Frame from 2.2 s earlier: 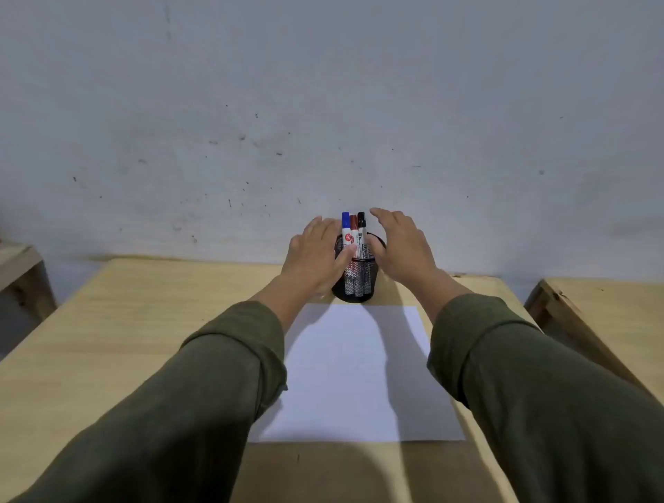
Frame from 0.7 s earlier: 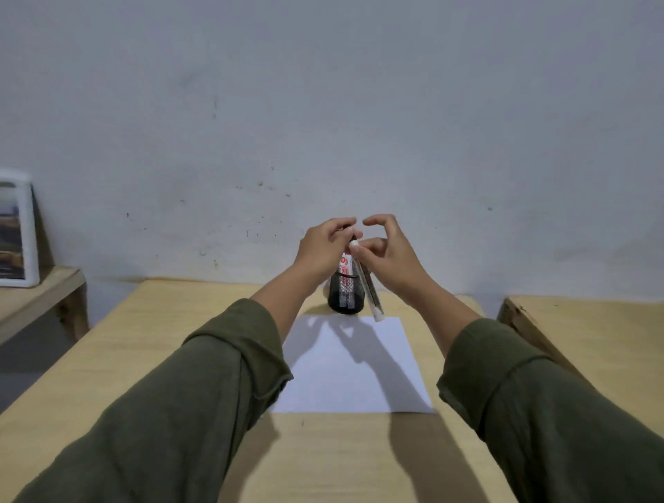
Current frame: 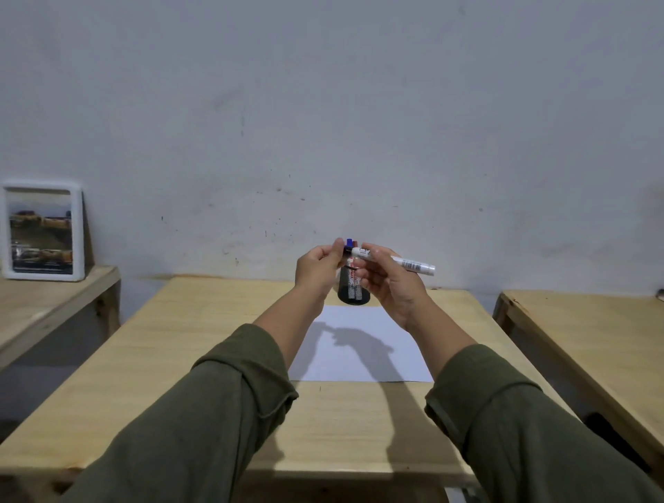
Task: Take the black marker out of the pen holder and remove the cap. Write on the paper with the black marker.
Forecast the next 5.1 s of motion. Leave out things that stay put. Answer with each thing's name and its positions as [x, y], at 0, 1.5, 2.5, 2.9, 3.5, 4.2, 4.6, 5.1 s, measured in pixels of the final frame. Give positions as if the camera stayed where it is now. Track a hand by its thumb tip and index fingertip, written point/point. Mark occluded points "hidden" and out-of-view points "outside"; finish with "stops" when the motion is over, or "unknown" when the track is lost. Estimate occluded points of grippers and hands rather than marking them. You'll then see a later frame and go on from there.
black marker: [390, 260] [341, 281] [334, 296] [331, 319] [314, 338] [312, 341] [314, 340] [334, 322]
black marker cap: [347, 251] [302, 275] [252, 320] stops
left hand: [343, 238]/[348, 249] [300, 262]/[304, 272] [252, 318]/[251, 308] [257, 331]/[238, 317] [268, 364]/[244, 332] [268, 364]/[244, 330] [267, 364]/[244, 330] [260, 322]/[262, 311]
right hand: [370, 249]/[359, 248] [319, 276]/[312, 271] [314, 291]/[307, 290] [304, 321]/[303, 318] [292, 348]/[288, 353] [289, 350]/[283, 352] [290, 348]/[284, 352] [316, 303]/[302, 312]

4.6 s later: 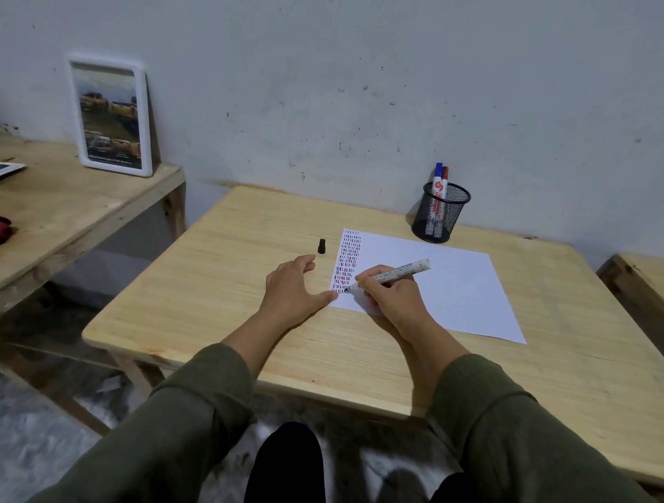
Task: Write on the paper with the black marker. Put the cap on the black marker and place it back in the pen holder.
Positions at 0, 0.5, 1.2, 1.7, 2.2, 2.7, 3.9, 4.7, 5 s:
black marker: [391, 275] [421, 258] [473, 231] [488, 231] [499, 227] [460, 216] [463, 177] [454, 191] [451, 196]
black marker cap: [322, 246] [322, 245] [399, 211] [423, 216] [434, 209] [413, 196] [466, 153] [455, 166] [451, 170]
left hand: [336, 291]/[312, 252] [328, 246]/[330, 234] [397, 199]/[399, 198] [425, 199]/[427, 211] [431, 198]/[434, 198] [404, 192]/[409, 185] [434, 189]/[431, 187] stops
right hand: [364, 279]/[356, 282] [402, 234]/[382, 242] [432, 218]/[433, 208] [444, 218]/[447, 219] [450, 211]/[455, 218] [454, 230]/[446, 208] [453, 178]/[464, 143] [446, 181]/[447, 164] [449, 182]/[456, 161]

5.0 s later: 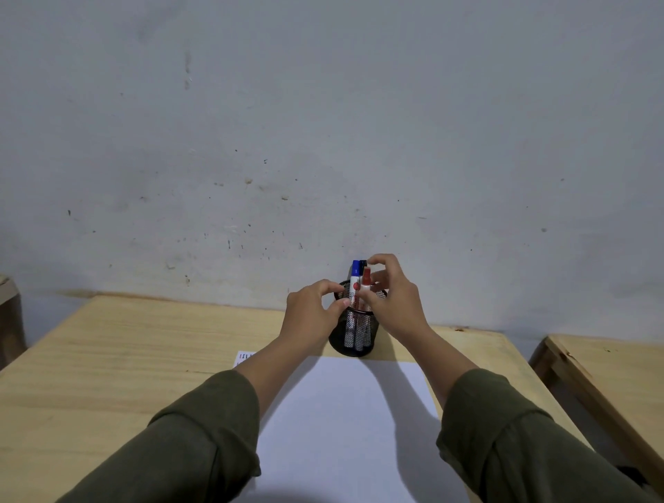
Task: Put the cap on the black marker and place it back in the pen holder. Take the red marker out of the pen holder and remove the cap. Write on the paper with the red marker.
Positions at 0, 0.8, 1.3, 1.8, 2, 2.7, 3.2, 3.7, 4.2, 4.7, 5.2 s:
red marker: [364, 305] [409, 371] [408, 385] [447, 403] [445, 396] [404, 387] [383, 400] [353, 433] [303, 459] [286, 487] outside
red marker cap: [366, 276] [376, 288] [319, 327] [348, 335] [353, 327] [319, 328] [300, 343] [246, 385] [197, 422] [153, 456] [153, 456]
left hand: [347, 296]/[342, 287] [369, 270]/[383, 259] [319, 296]/[318, 309] [337, 319]/[352, 309] [339, 319]/[353, 290] [315, 310]/[325, 319] [297, 311]/[306, 338] [228, 355]/[220, 360] [164, 442]/[143, 389] [169, 471]/[129, 414] outside/[139, 446]
right hand: [361, 286]/[366, 262] [380, 302]/[394, 258] [411, 375]/[390, 348] [416, 346]/[395, 343] [419, 342]/[397, 339] [369, 335]/[342, 331] [342, 359]/[322, 348] [322, 383]/[304, 372] [278, 415]/[262, 407] [260, 453]/[246, 444] outside/[236, 497]

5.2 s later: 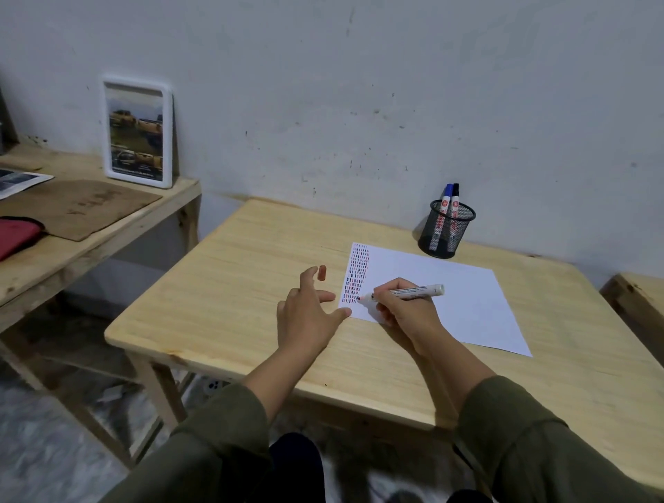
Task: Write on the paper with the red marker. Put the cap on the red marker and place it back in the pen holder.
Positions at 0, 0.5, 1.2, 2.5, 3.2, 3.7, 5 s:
red marker: [405, 294] [401, 294] [406, 292] [510, 242] [507, 226] [440, 227] [469, 196]
red marker cap: [322, 273] [322, 273] [322, 273] [430, 235] [426, 215] [388, 206] [468, 185]
left hand: [349, 302]/[315, 264] [348, 302]/[313, 263] [343, 297]/[311, 263] [424, 231]/[426, 231] [416, 208]/[417, 209] [378, 198]/[378, 195] [448, 209]/[441, 200]
right hand: [376, 297]/[374, 296] [372, 297]/[372, 299] [377, 291]/[375, 293] [459, 234]/[449, 234] [449, 214]/[435, 213] [452, 217]/[412, 215] [458, 199]/[459, 178]

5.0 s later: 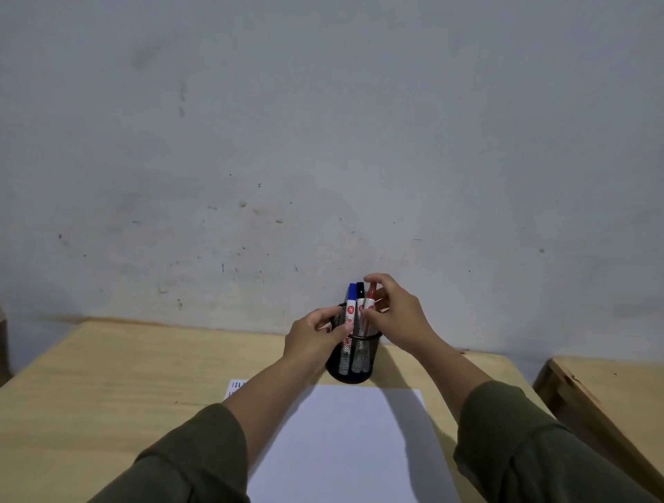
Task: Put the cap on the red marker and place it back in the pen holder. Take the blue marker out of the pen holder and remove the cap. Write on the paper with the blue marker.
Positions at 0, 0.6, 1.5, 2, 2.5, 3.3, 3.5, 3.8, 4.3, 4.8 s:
red marker: [368, 322] [350, 333] stops
red marker cap: [371, 290] [347, 295] stops
blue marker: [349, 327] [350, 329] [396, 326] [411, 436] [444, 487] [366, 473] [354, 485] outside outside outside
blue marker cap: [352, 291] [355, 293] [374, 265] [305, 375] [326, 412] [246, 384] [193, 418] [138, 492] outside outside
left hand: [351, 323]/[344, 308] [351, 325]/[343, 308] [359, 270]/[363, 258] [331, 332]/[324, 337] [325, 401]/[344, 359] [242, 351]/[252, 368] [208, 400]/[204, 401] [156, 497]/[159, 483] outside/[142, 466] outside/[132, 469]
right hand: [363, 306]/[362, 277] [357, 301]/[353, 279] [379, 282]/[398, 260] [508, 496]/[376, 387] [398, 409]/[372, 417] [316, 419]/[304, 424] [307, 436]/[293, 434] [271, 493]/[263, 489] outside outside

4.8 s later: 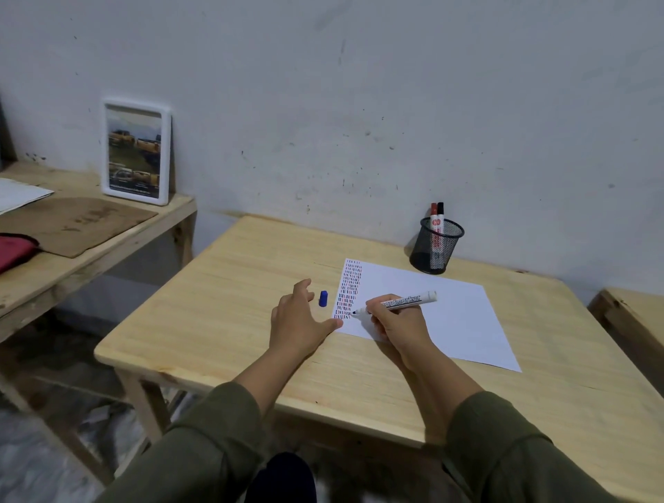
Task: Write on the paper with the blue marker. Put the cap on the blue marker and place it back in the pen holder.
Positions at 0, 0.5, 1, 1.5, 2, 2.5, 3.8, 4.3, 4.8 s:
blue marker: [397, 304] [393, 305] [398, 305] [427, 288] [465, 268] [466, 268] [478, 200] [450, 226] [445, 230]
blue marker cap: [323, 299] [323, 299] [323, 299] [349, 271] [397, 256] [415, 255] [498, 177] [453, 203] [446, 206]
left hand: [341, 319]/[308, 278] [341, 319]/[309, 278] [339, 312]/[313, 278] [349, 263]/[344, 253] [390, 253]/[391, 251] [412, 244]/[410, 248] [443, 214]/[424, 203] [439, 224]/[428, 213] [438, 222]/[422, 212]
right hand: [371, 307]/[367, 309] [369, 310]/[364, 310] [371, 307]/[367, 308] [400, 273]/[393, 274] [435, 256]/[430, 259] [437, 255]/[424, 259] [465, 201]/[499, 151] [448, 218]/[450, 195] [451, 215]/[457, 188]

